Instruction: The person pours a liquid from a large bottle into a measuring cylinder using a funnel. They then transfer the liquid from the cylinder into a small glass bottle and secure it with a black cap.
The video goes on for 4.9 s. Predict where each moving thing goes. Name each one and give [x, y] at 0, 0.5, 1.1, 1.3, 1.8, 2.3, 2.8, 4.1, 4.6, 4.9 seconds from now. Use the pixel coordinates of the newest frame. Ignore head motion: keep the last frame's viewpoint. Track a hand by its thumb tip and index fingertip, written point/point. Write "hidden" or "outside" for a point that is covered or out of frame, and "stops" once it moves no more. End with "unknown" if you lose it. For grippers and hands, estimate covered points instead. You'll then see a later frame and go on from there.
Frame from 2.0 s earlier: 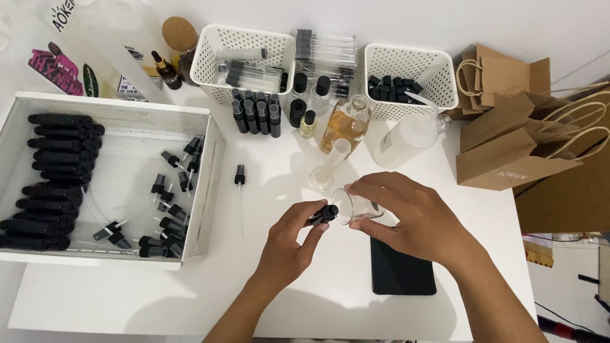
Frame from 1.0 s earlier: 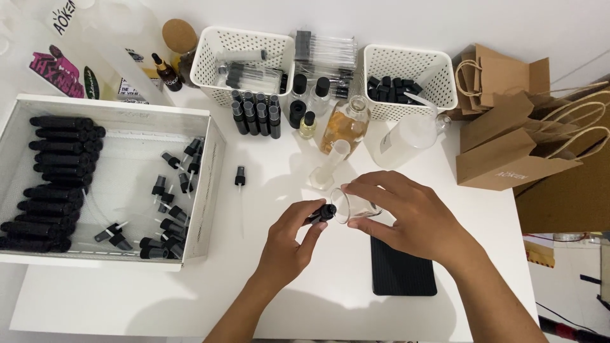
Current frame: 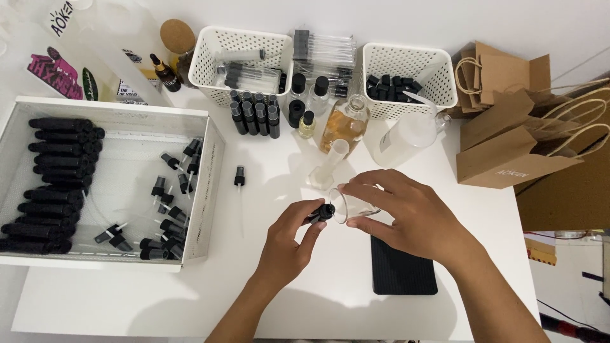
right hand: [352, 223]/[344, 189] [348, 221]/[339, 188] [346, 221]/[336, 188] stops

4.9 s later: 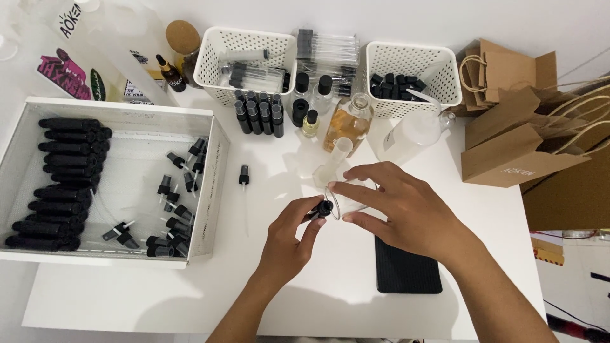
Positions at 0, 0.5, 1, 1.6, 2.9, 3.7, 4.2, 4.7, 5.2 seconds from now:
small clear glass beaker: [351, 200] [350, 199] [349, 198] [349, 199] [346, 199] [345, 200] [347, 200] [362, 205] [358, 245]
small black bottle: [317, 211] [318, 210] [317, 210] [317, 210] [318, 212] [318, 213] [319, 213] [308, 210] [283, 218]
left hand: [319, 221]/[323, 200] [320, 220]/[322, 200] [319, 219]/[322, 200] [319, 220]/[322, 200] [317, 220]/[324, 204] [316, 220]/[324, 205] [319, 221]/[325, 204] [309, 222]/[308, 203] [285, 226]/[283, 209]
right hand: [348, 217]/[335, 188] [348, 216]/[334, 187] [348, 215]/[333, 188] [347, 216]/[331, 188] [349, 211]/[326, 196] [348, 212]/[326, 199] [351, 210]/[327, 199] [356, 226]/[359, 180] [347, 259]/[351, 231]

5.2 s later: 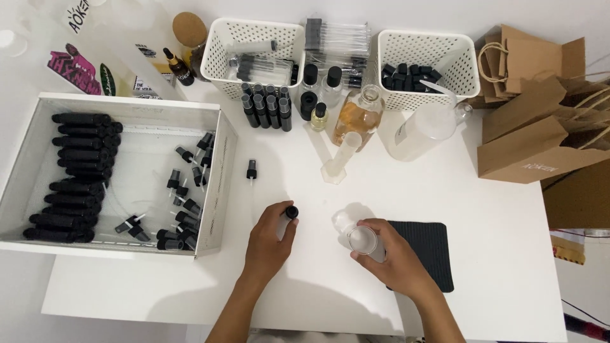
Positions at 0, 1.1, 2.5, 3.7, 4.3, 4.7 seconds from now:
small black bottle: [291, 213] [294, 210] [294, 210] [298, 214] [309, 208] [314, 209]
black spray cap with dip tube: [252, 171] [255, 173] [367, 256] [410, 238] [369, 219] [348, 209]
left hand: [293, 222]/[291, 204] [251, 195]/[248, 177] [331, 256]/[345, 248] [301, 222]/[301, 203] [308, 216]/[313, 196] [310, 216]/[317, 196]
right hand: [356, 256]/[360, 227] [351, 264]/[371, 215] [367, 272]/[367, 233] [398, 240]/[410, 227] [363, 224]/[364, 206] [350, 217]/[345, 199]

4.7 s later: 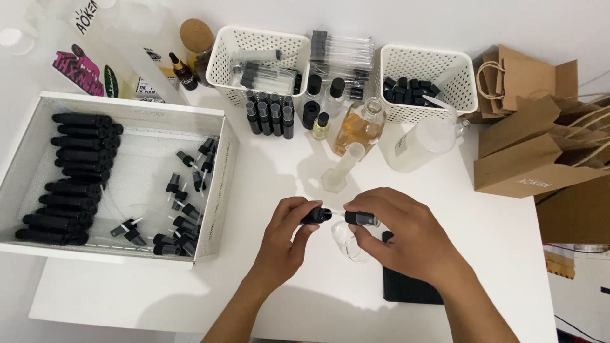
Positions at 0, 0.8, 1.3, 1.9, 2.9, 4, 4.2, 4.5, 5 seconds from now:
small clear glass beaker: [354, 245] [354, 245] [354, 245] [354, 245] [354, 245] [354, 245] [354, 245] [354, 245] [385, 245]
small black bottle: [315, 216] [319, 222] [318, 225] [317, 225] [317, 232] [314, 228] [298, 216] [262, 177] [252, 142]
black spray cap with dip tube: [359, 218] [337, 220] [337, 219] [336, 220] [336, 226] [333, 227] [313, 207] [260, 168] [250, 133]
left hand: [312, 223]/[319, 204] [316, 231]/[323, 208] [316, 235]/[321, 211] [316, 235]/[323, 214] [315, 240]/[323, 219] [306, 226]/[307, 217] [308, 220]/[300, 199] [271, 180]/[258, 168] [260, 142]/[249, 132]
right hand: [353, 226]/[348, 208] [344, 228]/[335, 211] [338, 230]/[337, 209] [332, 232]/[334, 217] [324, 247]/[324, 209] [318, 235]/[326, 221] [320, 246]/[333, 193] [351, 272]/[363, 219] [369, 255]/[379, 234]

